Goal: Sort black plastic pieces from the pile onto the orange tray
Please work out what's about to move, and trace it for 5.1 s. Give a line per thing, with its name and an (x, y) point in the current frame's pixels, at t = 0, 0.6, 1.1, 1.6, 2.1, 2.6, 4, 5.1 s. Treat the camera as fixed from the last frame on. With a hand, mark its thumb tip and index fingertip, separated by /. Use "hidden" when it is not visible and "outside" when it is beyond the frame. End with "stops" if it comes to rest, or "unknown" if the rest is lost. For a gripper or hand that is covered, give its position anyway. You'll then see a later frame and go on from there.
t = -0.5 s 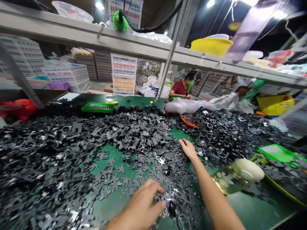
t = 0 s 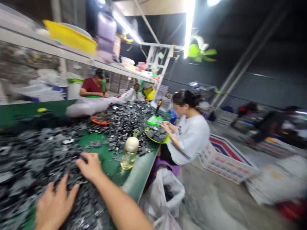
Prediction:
handful of black plastic pieces: (77, 182) (67, 190) outside hidden hidden hidden hidden hidden
right hand: (77, 162)/(82, 154) (68, 175)/(63, 173) outside unknown

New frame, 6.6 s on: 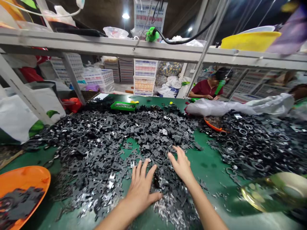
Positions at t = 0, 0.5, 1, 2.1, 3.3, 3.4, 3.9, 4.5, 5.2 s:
left hand: (158, 196)/(157, 166) (147, 193)/(146, 168) (135, 182)/(142, 167) (114, 127)/(112, 124) outside/(125, 225) outside (113, 219)/(122, 202) (130, 190)/(132, 194) (104, 166)/(104, 168)
right hand: (167, 154)/(168, 146) (139, 151)/(136, 145) (151, 189)/(147, 169) (136, 125)/(135, 123) (146, 185)/(144, 185) (146, 185)/(145, 186) (144, 194)/(139, 191) (138, 227)/(135, 229) (126, 191)/(124, 180)

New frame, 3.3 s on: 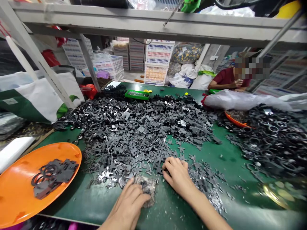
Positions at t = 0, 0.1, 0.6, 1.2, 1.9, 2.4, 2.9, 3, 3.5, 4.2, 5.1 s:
flat black notched plastic piece: hidden hidden hidden (143, 190) (143, 190) (143, 190) (143, 190) (143, 190) (142, 191) (142, 193) (152, 192)
left hand: (136, 204)/(150, 201) (135, 208)/(148, 208) (138, 194)/(146, 181) (151, 173)/(153, 176) (129, 149)/(130, 151) (80, 115)/(81, 114) (153, 174)/(156, 166) (148, 171)/(150, 166) (135, 184)/(137, 180) (139, 190)/(142, 187) (124, 169)/(124, 171)
right hand: (166, 170)/(164, 170) (166, 171)/(165, 171) (165, 178)/(160, 175) (159, 203)/(158, 205) (151, 174)/(149, 163) (168, 172)/(166, 168) (161, 176)/(159, 172) (163, 176)/(160, 175) (159, 174)/(156, 176) (143, 196)/(142, 195) (153, 189)/(155, 195)

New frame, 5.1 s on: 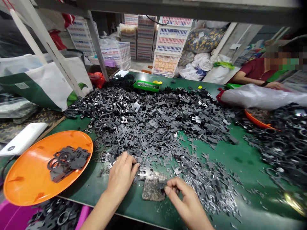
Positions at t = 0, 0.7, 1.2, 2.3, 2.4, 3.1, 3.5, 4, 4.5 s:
flat black notched plastic piece: (162, 187) (156, 190) (164, 191) (157, 178) (157, 177) (140, 163) (139, 160) (143, 164) (152, 173)
left hand: (135, 163)/(135, 165) (149, 184)/(154, 174) (152, 186)/(150, 190) (135, 163)/(136, 162) (136, 164)/(137, 163) (139, 169)/(136, 165) (138, 163)/(134, 159) (136, 163)/(136, 161) (146, 174)/(144, 161)
right hand: (167, 186)/(168, 192) (164, 195)/(162, 197) (172, 192)/(170, 195) (165, 178)/(164, 180) (164, 175)/(163, 177) (145, 162)/(141, 162) (145, 158)/(141, 158) (148, 161)/(148, 165) (156, 171)/(158, 179)

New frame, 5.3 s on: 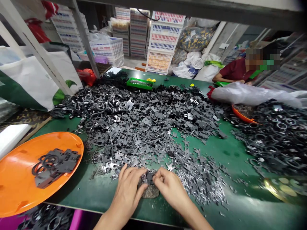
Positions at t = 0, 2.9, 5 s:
left hand: (143, 182)/(147, 172) (105, 208)/(109, 213) (123, 171)/(126, 169)

